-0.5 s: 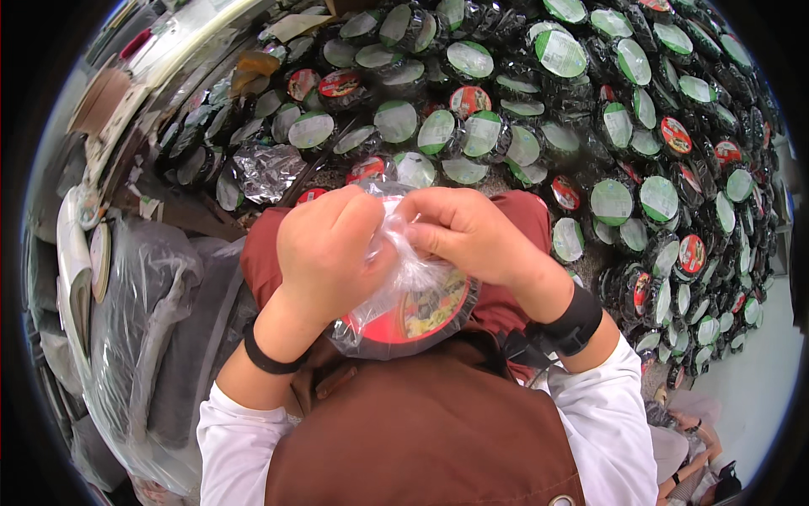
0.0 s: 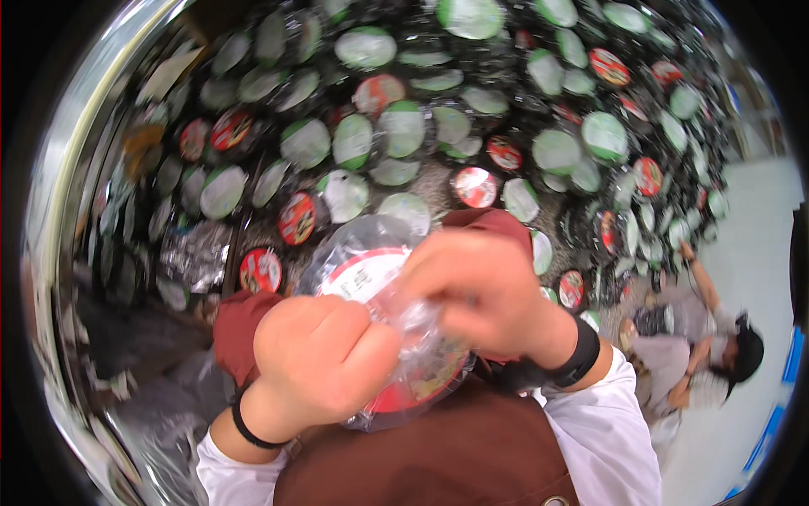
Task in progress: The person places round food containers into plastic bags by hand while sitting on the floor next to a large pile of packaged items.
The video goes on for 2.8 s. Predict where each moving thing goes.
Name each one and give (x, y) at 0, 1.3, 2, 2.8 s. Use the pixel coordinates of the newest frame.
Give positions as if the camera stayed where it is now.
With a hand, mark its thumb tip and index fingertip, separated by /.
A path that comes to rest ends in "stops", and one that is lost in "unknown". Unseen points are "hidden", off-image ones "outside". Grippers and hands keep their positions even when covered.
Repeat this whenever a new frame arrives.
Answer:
stack of round black food containers in a clear bag: (383, 323) (581, 488) (560, 486) (560, 486)
empty clear plastic bag: hidden (551, 386) (551, 386) (557, 367)
left hand: (378, 345)/(361, 353) (564, 358)/(564, 357) (480, 248)/(478, 246) (435, 264)/(433, 260)
right hand: (430, 293)/(406, 293) outside (550, 352)/(557, 347) (556, 354)/(554, 359)

